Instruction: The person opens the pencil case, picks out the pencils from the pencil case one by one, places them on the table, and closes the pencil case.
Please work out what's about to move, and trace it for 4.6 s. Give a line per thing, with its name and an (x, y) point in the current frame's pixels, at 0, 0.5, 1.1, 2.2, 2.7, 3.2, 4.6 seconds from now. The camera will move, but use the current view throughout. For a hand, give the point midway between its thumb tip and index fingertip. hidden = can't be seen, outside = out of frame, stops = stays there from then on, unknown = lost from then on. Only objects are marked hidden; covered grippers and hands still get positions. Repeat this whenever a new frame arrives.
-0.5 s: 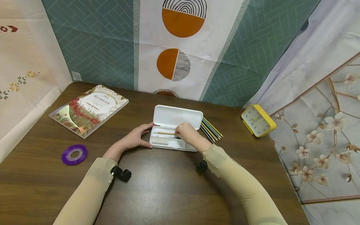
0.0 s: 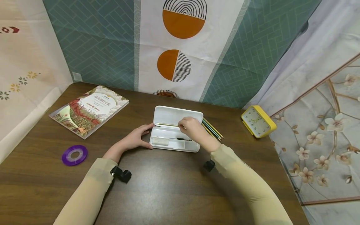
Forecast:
yellow pencil: (173, 126) (201, 103) (211, 114) (211, 123) (212, 124) (213, 125) hidden
right hand: (179, 126) (205, 107) (213, 117) (210, 123) (211, 123) (210, 118) (199, 111)

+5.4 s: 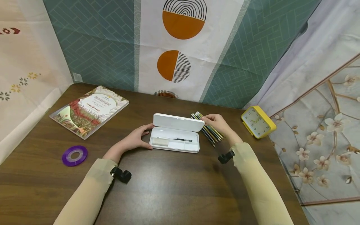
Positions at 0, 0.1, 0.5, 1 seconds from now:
right hand: (200, 119) (200, 122) (197, 132) (194, 137)

